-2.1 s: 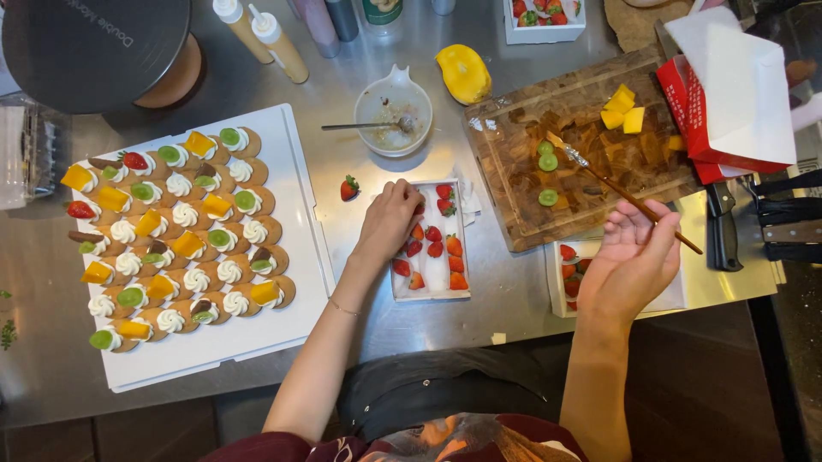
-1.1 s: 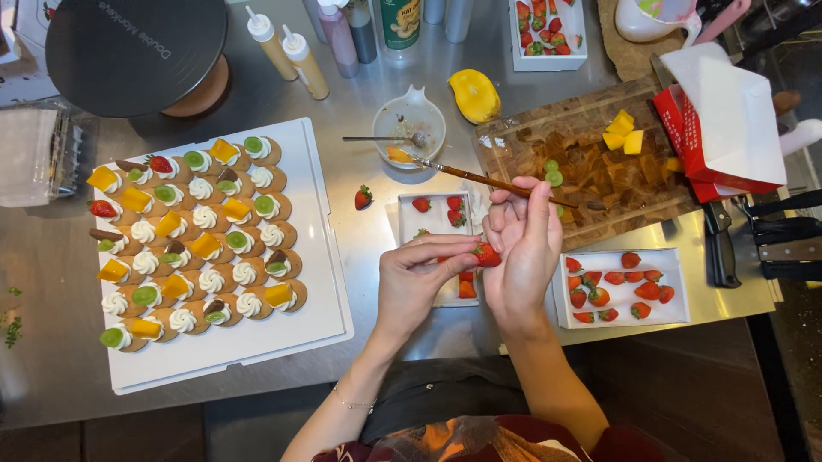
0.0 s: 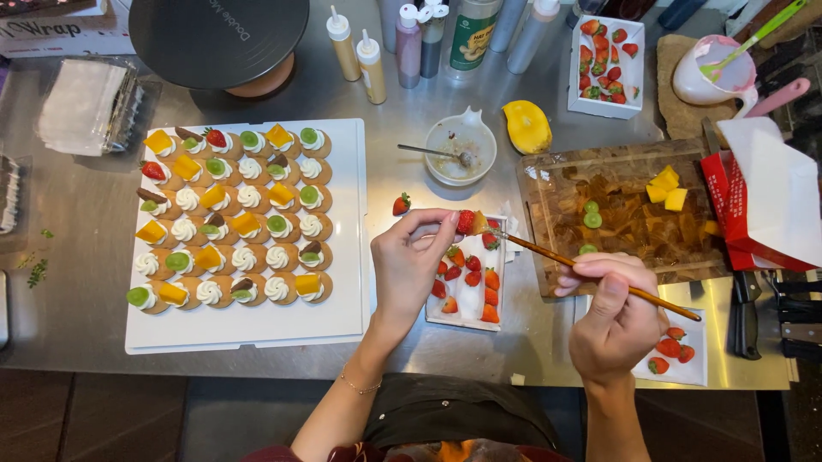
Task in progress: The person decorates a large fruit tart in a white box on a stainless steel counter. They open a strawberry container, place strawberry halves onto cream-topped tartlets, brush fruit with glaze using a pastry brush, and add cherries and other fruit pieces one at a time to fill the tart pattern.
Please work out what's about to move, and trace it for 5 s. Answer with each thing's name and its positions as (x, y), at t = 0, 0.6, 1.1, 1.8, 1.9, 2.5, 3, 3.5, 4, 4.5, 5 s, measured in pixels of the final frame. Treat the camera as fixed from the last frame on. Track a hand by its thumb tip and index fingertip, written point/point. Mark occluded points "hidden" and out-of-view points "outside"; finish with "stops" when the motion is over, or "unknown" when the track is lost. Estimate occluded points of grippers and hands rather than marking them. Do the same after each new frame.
wooden-handled pastry brush: (588, 271) (561, 268) (445, 237) (255, 222) (246, 226) (246, 276) (241, 283) (327, 277) (340, 275) (362, 274) (360, 269)
red strawberry half: (467, 222) (447, 217) (348, 221) (225, 219) (224, 220) (219, 269) (209, 258) (134, 140) (249, 193) (258, 204) (221, 166)
left hand: (452, 221)/(453, 214) (429, 219)/(430, 211) (309, 228)/(314, 218) (160, 219)/(169, 209) (159, 219)/(169, 209) (163, 267)/(173, 258) (150, 255)/(160, 246) (68, 132)/(74, 130) (228, 182)/(230, 178) (239, 196)/(243, 192) (189, 151)/(190, 147)
right hand: (613, 272)/(590, 264) (576, 269)/(560, 261) (481, 238)/(462, 232) (266, 218)/(266, 218) (254, 223)/(258, 221) (255, 270)/(256, 271) (247, 281)/(248, 280) (349, 297)/(342, 286) (359, 297)/(353, 283) (380, 298)/(373, 284) (380, 292)/(371, 279)

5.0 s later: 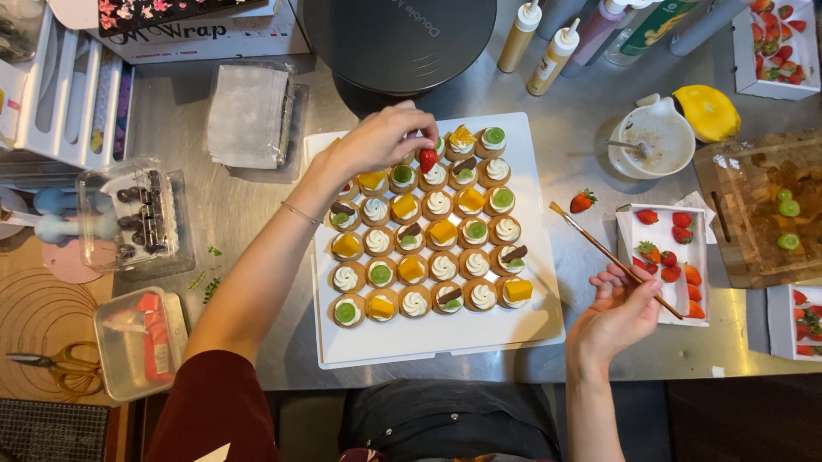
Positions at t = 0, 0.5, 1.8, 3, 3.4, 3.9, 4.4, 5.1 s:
wooden-handled pastry brush: (616, 261) (599, 270) (609, 254) (640, 273) (716, 203) (682, 151) (684, 149) (691, 150)
red strawberry half: (428, 159) (436, 166) (409, 157) (440, 169) stops
left hand: (431, 145)/(431, 140) (446, 157)/(444, 153) (409, 145)/(405, 140) (451, 162)/(452, 156) (453, 149)/(454, 144) (457, 309)/(477, 280) (588, 315)/(590, 298) (591, 290)/(567, 250)
right hand: (661, 283)/(630, 270) (643, 293)/(615, 280) (663, 282)/(631, 271) (684, 295)/(658, 280) (775, 232)/(743, 220) (711, 143)/(701, 153) (736, 140)/(717, 148) (792, 243)/(740, 256)

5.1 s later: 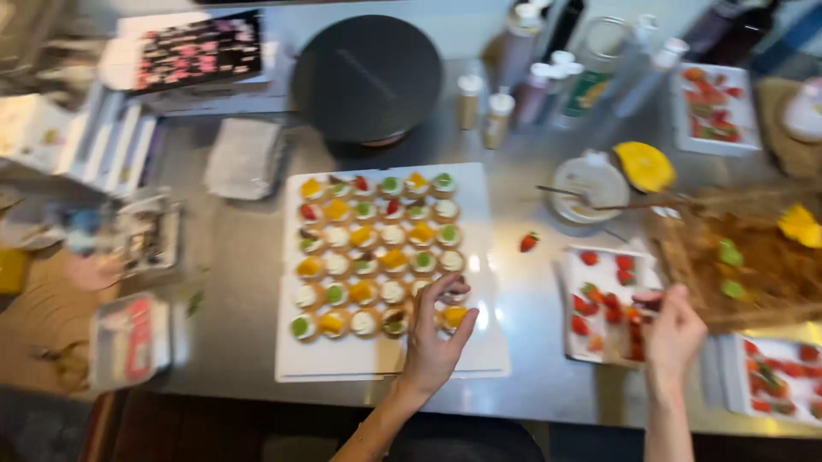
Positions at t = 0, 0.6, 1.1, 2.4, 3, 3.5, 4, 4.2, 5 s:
clear clamshell cherry container with white-padded lid: (245, 159) (245, 159) (230, 155) (206, 170) (195, 166) (211, 172) stops
dark cherry: hidden hidden hidden hidden hidden (215, 137) (138, 157) (169, 190) (406, 236)
left hand: (472, 311)/(447, 272) (240, 215)/(213, 199) (226, 190)/(211, 160) (86, 141)/(65, 110) (75, 136)/(52, 106) (42, 144)/outside (100, 166)/(90, 138) (136, 203)/(130, 176) (318, 328)/(300, 304)
right hand: (678, 287)/(641, 299) (290, 267)/(274, 265) (246, 187)/(261, 177) (218, 174)/(242, 157) (198, 154)/(191, 147) (196, 142)/(193, 136) (144, 124)/(153, 134) (177, 180)/(176, 163) (399, 247)/(406, 235)

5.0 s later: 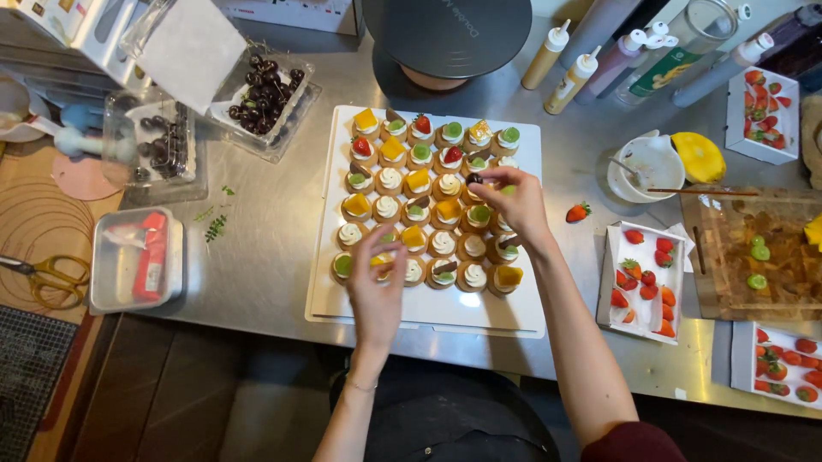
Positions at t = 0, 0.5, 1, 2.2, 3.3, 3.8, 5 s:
dark cherry: (474, 181) (449, 178) stops
dark cherry: hidden hidden hidden (274, 83) (448, 302) (462, 310) (497, 242)
left hand: (406, 252)/(389, 226) (328, 283)/(312, 268) (257, 263)/(240, 249) (246, 63)/(248, 70) (452, 318)/(442, 295) (461, 325)/(450, 307) (459, 299)/(452, 282)
right hand: (473, 189)/(479, 178) (446, 185)/(462, 177) (543, 155)/(531, 157) (382, 181)/(376, 173) (460, 309)/(454, 290) (470, 323)/(466, 302) (503, 255)/(507, 236)

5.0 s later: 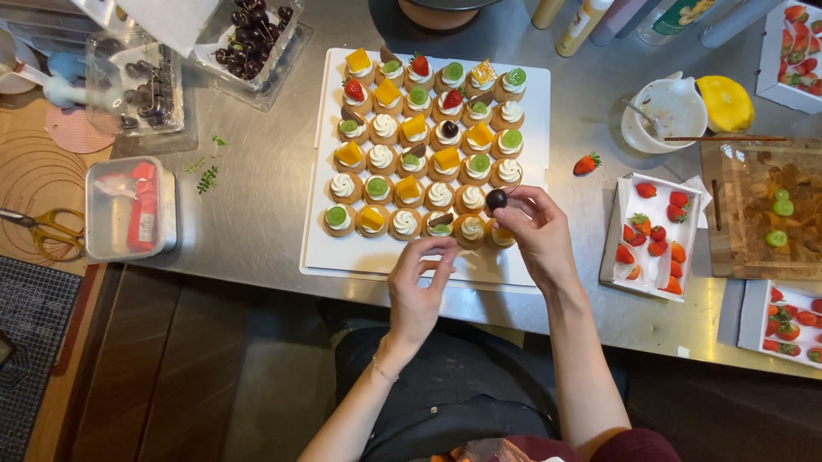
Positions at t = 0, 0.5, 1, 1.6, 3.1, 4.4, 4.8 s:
dark cherry: (496, 199) (481, 185) (471, 189) (467, 200) stops
dark cherry: hidden hidden hidden hidden (373, 189) (412, 281) (379, 225)
left hand: (451, 256)/(445, 239) (479, 196)/(472, 175) (469, 192)/(464, 186) (443, 176)/(433, 165) (363, 198)/(360, 162) (404, 267)/(399, 263) (341, 235)/(332, 208)
right hand: (501, 212)/(507, 192) (495, 180)/(492, 179) (478, 183)/(485, 181) (525, 160)/(527, 158) (384, 194)/(380, 179) (411, 296)/(409, 269) (378, 242)/(382, 220)

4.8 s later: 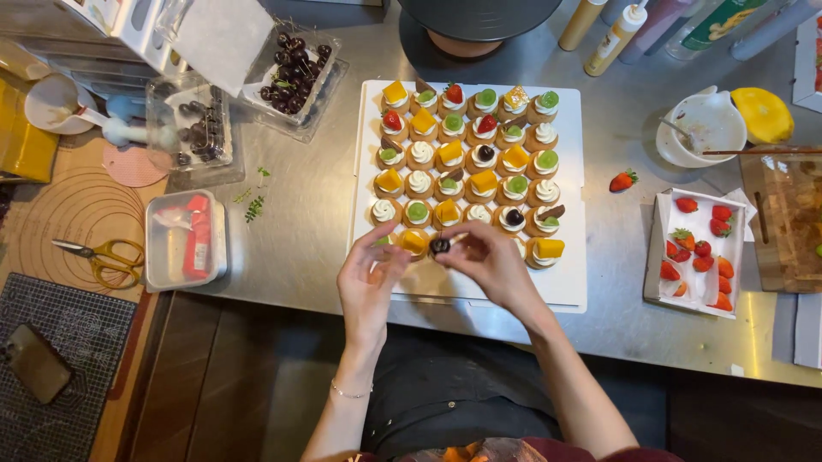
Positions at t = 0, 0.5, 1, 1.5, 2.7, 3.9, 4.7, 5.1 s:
dark cherry: (439, 245) (428, 161) (418, 175) (413, 183) stops
left hand: (406, 256)/(395, 231) (293, 240)/(301, 228) (307, 236)/(308, 224) (296, 237)/(304, 227) (317, 267)/(330, 251) (319, 260)/(323, 248) (327, 254)/(330, 243) (325, 255)/(328, 245)
right hand: (440, 262)/(442, 240) (429, 171)/(436, 154) (418, 184)/(422, 167) (458, 149)/(465, 131) (586, 301)/(595, 288) (576, 304)/(588, 295) (564, 296)/(575, 290) (563, 295)/(573, 290)

